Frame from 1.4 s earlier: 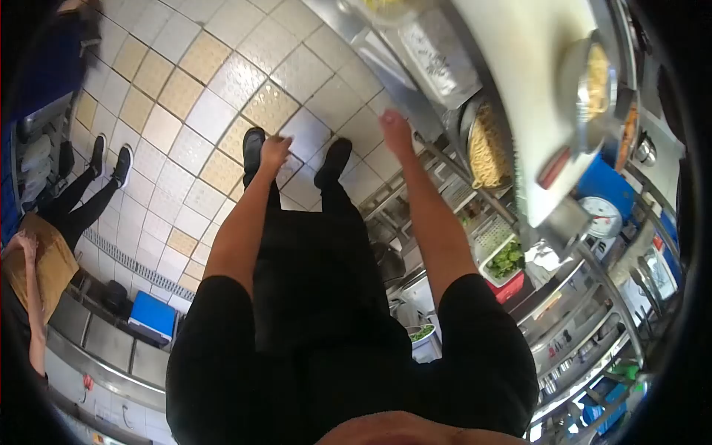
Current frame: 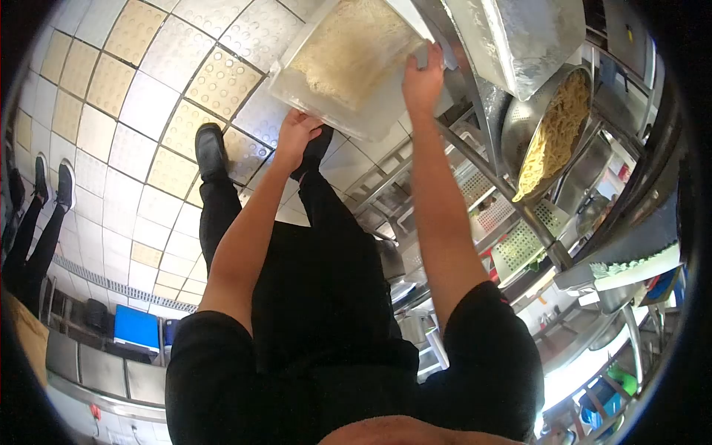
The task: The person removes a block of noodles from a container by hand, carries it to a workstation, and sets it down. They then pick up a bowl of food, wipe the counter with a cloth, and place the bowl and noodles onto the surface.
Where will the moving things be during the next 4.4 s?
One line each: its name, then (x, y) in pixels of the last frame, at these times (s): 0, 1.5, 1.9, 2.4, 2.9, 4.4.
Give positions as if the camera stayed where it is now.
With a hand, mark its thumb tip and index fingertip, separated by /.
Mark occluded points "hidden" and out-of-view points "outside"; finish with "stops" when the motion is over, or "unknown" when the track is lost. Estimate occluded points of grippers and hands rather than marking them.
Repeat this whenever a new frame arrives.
clear plastic noodle container: (350, 61) (351, 70) (346, 75) (341, 71) (340, 67) (352, 79)
block of dried white noodles: (350, 53) (350, 53) (350, 53) (358, 83) (361, 92) (374, 72)
left hand: (316, 119)/(316, 111) (325, 124)/(318, 111) (324, 123)/(317, 112) (323, 123)/(318, 113) (329, 122)/(322, 113) (335, 123)/(331, 125)
right hand: (408, 56)/(436, 41) (361, 64)/(372, 72) (354, 70)/(360, 76) (396, 91)/(400, 88) (393, 114)/(391, 110) (350, 66)/(397, 52)

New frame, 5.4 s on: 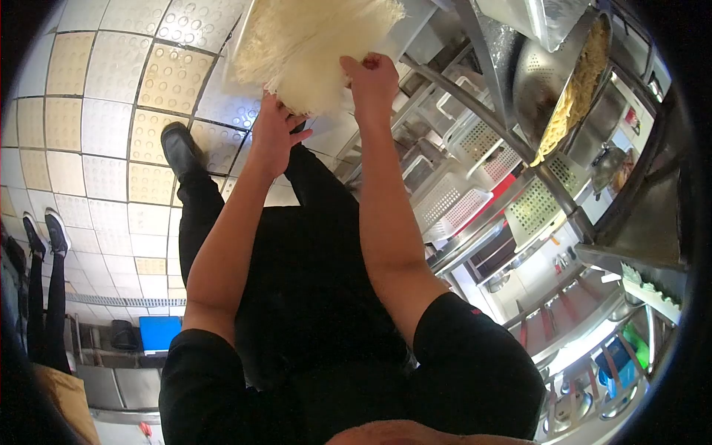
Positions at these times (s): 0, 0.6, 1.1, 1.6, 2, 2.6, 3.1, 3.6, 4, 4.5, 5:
clear plastic noodle container: (311, 47) (303, 39) (309, 39) (308, 23) (308, 23) (308, 23) (303, 9) outside outside stops
block of dried white noodles: (332, 53) (369, 98) (391, 128) (337, 125) (318, 122) (305, 122) (309, 110) (341, 74) (187, 279) hidden (88, 348)
left hand: (271, 87)/(294, 88) (277, 91)/(297, 94) (297, 97)/(300, 99) (310, 129)/(308, 91) (297, 133)/(303, 93) (293, 133)/(297, 93) (296, 126)/(299, 99) (332, 83)/(338, 60) (170, 268)/(179, 207) outside (95, 346)/(88, 342)
right hand: (343, 63)/(361, 60) (401, 105)/(401, 88) (427, 143)/(427, 117) (390, 130)/(388, 124) (349, 10)/(349, 20) outside outside outside (265, 231)/(253, 196) (399, 386)/(395, 330) (430, 374)/(415, 361)

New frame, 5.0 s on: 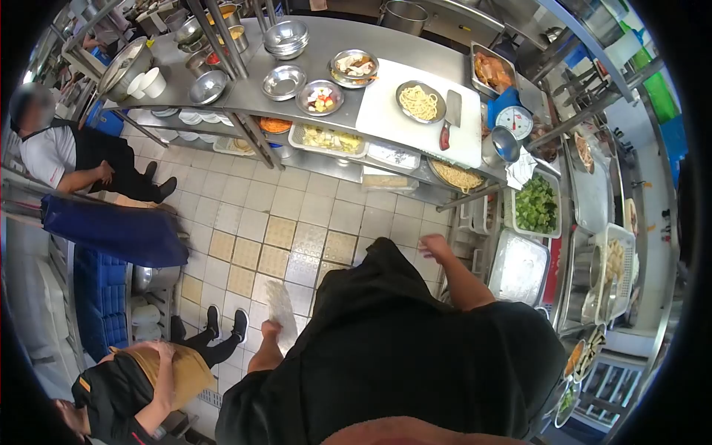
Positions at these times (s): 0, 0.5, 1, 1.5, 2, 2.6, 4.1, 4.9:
block of dried white noodles: (280, 314) (259, 252) (257, 271) (238, 225) (249, 257) (239, 239) (216, 245) (208, 233)
left hand: (281, 322)/(275, 323) (264, 270)/(260, 273) (259, 283)/(258, 287) (239, 243)/(237, 242) (249, 265)/(248, 266) (243, 252)/(242, 252) (217, 254)/(215, 257) (208, 239)/(208, 242)
right hand: (421, 237)/(420, 242) (333, 106)/(332, 114) (360, 69)/(357, 82) (363, 81)/(363, 81) (365, 66)/(363, 81) (373, 75)/(371, 92) (200, 122)/(202, 123) (200, 111)/(203, 113)

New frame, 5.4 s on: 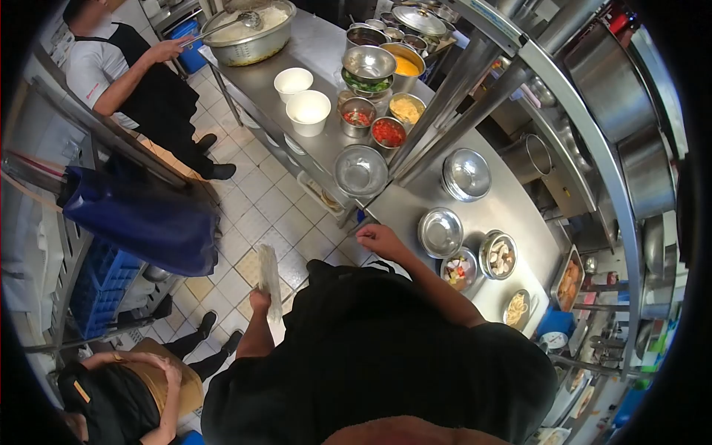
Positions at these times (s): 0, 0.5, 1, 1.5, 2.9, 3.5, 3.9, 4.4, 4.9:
right hand: (360, 241)/(359, 238) (376, 242)/(374, 239) (377, 244)/(376, 240) (376, 247)/(375, 243) (376, 257)/(376, 252) (370, 255)/(371, 250) stops

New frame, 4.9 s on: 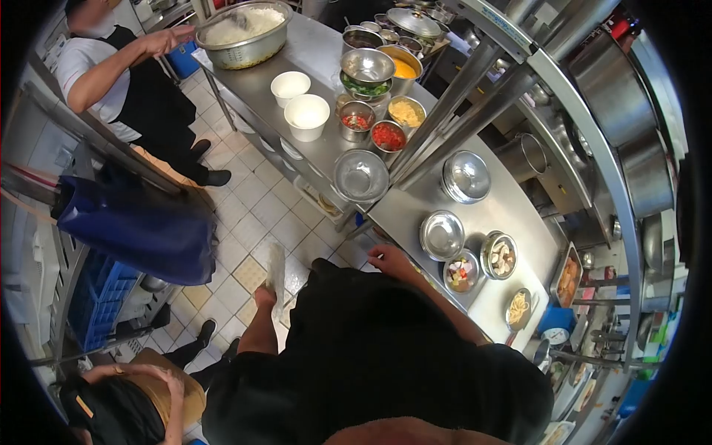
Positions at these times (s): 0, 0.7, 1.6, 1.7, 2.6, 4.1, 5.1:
block of dried white noodles: (275, 278) (277, 268) (276, 250) (275, 245) (304, 210) (390, 227) (390, 219)
empty steel strainer bowl: (360, 176) (360, 176) (360, 176) (360, 176) (374, 195) (465, 172) (465, 172)
left hand: (272, 291)/(269, 287) (273, 280)/(269, 277) (266, 258)/(263, 256) (262, 253)/(260, 250) (292, 236)/(290, 220) (372, 239)/(376, 232) (371, 236)/(375, 227)
right hand: (370, 260)/(370, 257) (371, 256)/(373, 253) (451, 258)/(450, 255) (437, 263)/(437, 260) (404, 220)/(400, 216) (478, 274)/(479, 279) (492, 226)/(502, 217)

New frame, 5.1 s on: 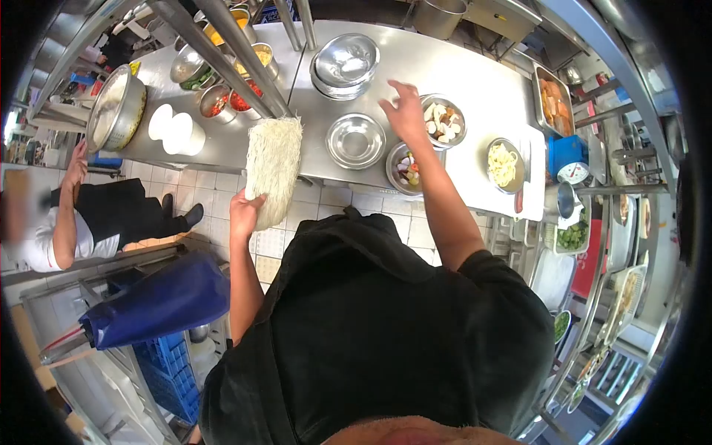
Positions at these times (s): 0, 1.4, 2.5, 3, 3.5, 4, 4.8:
block of dried white noodles: (273, 170) (266, 183) (286, 159) (289, 165) (291, 165) (294, 166) (297, 157)
left hand: (264, 197)/(265, 186) (255, 209)/(255, 199) (278, 180)/(275, 170) (280, 180)/(279, 167) (283, 184)/(281, 171) (284, 187)/(287, 175) (282, 182)/(283, 170)
right hand: (381, 102)/(390, 84) (329, 168)/(329, 166) (334, 194)/(328, 177) (336, 209)/(322, 179) (336, 208)/(323, 178) (332, 203)/(330, 181) (450, 141)/(446, 148)

